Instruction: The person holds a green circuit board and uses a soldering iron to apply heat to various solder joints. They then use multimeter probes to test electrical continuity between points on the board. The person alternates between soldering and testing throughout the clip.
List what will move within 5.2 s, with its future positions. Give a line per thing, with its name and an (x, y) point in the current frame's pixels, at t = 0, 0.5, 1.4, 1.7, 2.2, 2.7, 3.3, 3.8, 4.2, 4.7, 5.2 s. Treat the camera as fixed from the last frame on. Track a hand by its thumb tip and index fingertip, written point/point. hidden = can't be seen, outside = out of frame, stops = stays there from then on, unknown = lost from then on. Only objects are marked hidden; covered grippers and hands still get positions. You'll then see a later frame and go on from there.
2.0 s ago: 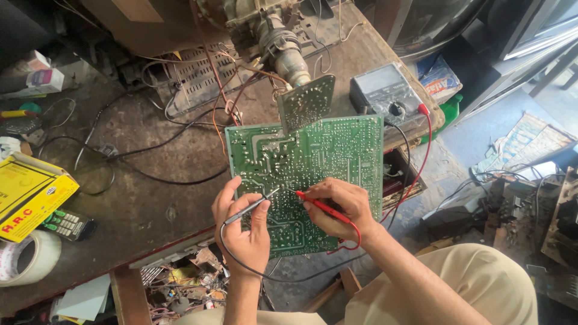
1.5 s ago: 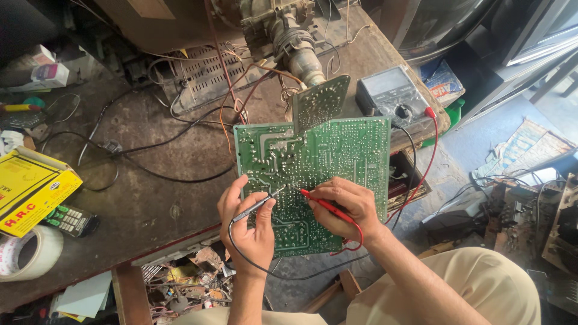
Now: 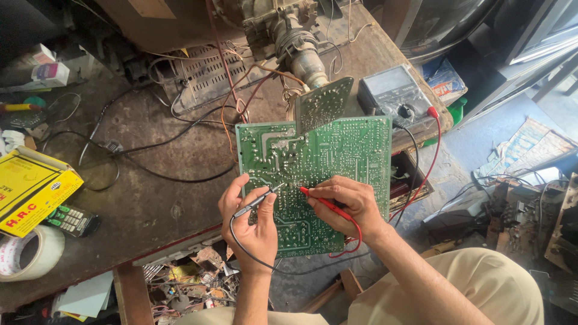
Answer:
black multimeter probe: (255, 202) (254, 201) (255, 201) (255, 201) (255, 201) (257, 201) (255, 194) stops

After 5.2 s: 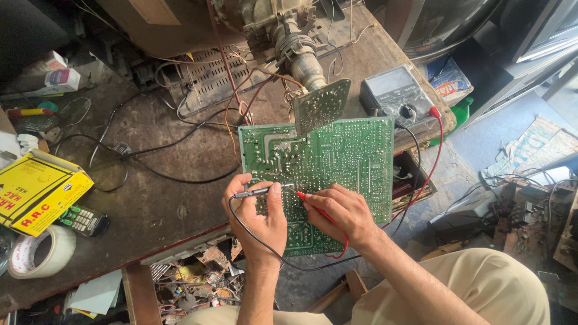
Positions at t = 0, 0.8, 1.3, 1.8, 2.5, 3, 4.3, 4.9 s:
red multimeter probe: (319, 209) (332, 211) stops
black multimeter probe: (257, 191) (251, 195) (251, 196) (250, 197) (251, 197) (251, 198) (248, 199) (253, 200)
left hand: (277, 187)/(268, 186) (272, 189)/(265, 188) (271, 191)/(265, 189) stops
right hand: (308, 207)/(309, 197) (319, 206)/(322, 203) (321, 205)/(323, 203) (321, 206)/(321, 204) (319, 208)/(317, 203) (318, 209)/(316, 205) stops

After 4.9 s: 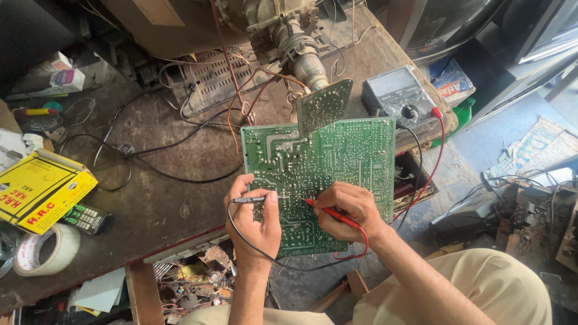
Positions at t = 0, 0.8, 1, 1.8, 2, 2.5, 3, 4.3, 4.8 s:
black multimeter probe: (255, 200) (255, 200) (256, 201) (255, 200) (255, 200) (255, 199) (257, 199) (260, 196) (266, 195)
left hand: (272, 194)/(267, 193) (274, 196)/(268, 193) (274, 197)/(268, 193) (274, 197)/(268, 195) (274, 198)/(269, 195) (275, 196)/(269, 196) (276, 196)/(270, 196) (280, 194)/(272, 195) (286, 193)/(278, 194)

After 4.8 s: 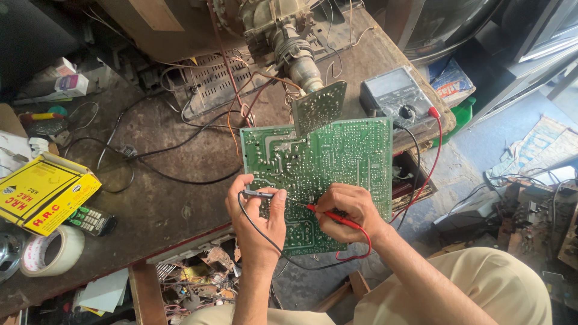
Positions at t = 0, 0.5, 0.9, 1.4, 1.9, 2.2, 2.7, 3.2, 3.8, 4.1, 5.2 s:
red multimeter probe: (334, 217) (328, 216) (326, 215) (325, 216) (383, 235) (461, 218) (491, 161) (315, 267) hidden hidden hidden
yellow soldering iron: hidden hidden hidden hidden hidden hidden hidden hidden hidden (363, 258) (364, 219)
left hand: (284, 193)/(277, 195) (284, 193)/(277, 195) (285, 193)/(277, 194) (284, 193)/(277, 194) (349, 248)/(338, 239) (344, 251)/(323, 228) (234, 184)/(248, 175) (248, 181)/(263, 186) (245, 178)/(258, 187) (242, 175)/(258, 180) (243, 171)/(264, 172)
right hand: (323, 213)/(324, 212) (316, 213)/(316, 210) (313, 214)/(312, 209) (311, 214)/(311, 210) (368, 266)/(361, 229) (446, 228)/(431, 214) (495, 166)/(486, 145) (317, 226)/(317, 216) (317, 213)/(317, 213) (365, 254)/(357, 255) (368, 228)/(374, 211)

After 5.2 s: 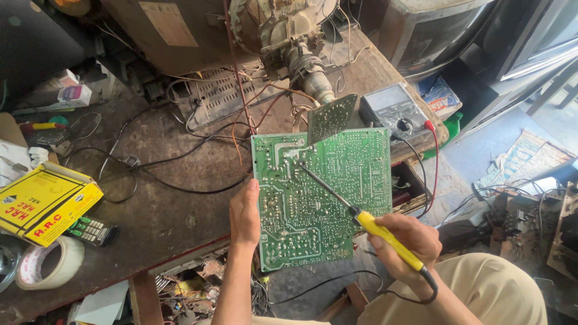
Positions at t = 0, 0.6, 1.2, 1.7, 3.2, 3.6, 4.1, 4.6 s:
yellow soldering iron: (370, 225) (353, 218) (353, 217) (354, 218) (360, 208) (362, 199) (352, 216) (357, 211)
right hand: (374, 233)/(379, 217) (356, 227)/(356, 210) (355, 228)/(356, 210) (356, 231)/(355, 212) (366, 214)/(363, 199) (375, 200)/(364, 193) (357, 227)/(356, 210) (366, 218)/(360, 204)

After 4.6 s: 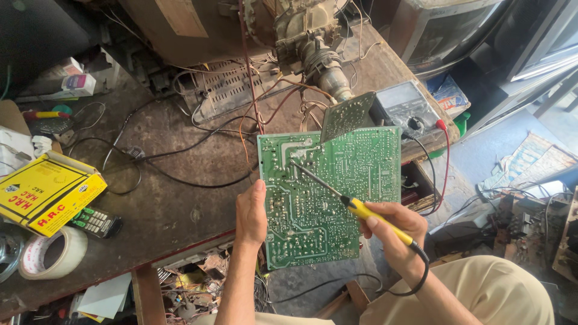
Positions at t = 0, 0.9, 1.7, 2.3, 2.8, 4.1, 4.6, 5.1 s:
yellow soldering iron: (363, 211) (363, 220) (357, 217) (360, 211) (360, 214) (360, 216) (362, 216) (356, 222)
left hand: (257, 181)/(274, 186) (256, 181)/(270, 192) (256, 182)/(272, 191) (256, 181)/(273, 188) (256, 182)/(272, 193) (257, 185)/(270, 196) (253, 182)/(268, 196) (254, 185)/(263, 200)
right hand: (372, 218)/(366, 204) (369, 230)/(368, 214) (361, 229)/(362, 210) (372, 218)/(366, 206) (371, 217)/(363, 207) (371, 222)/(364, 211) (372, 224)/(367, 212) (360, 233)/(361, 216)

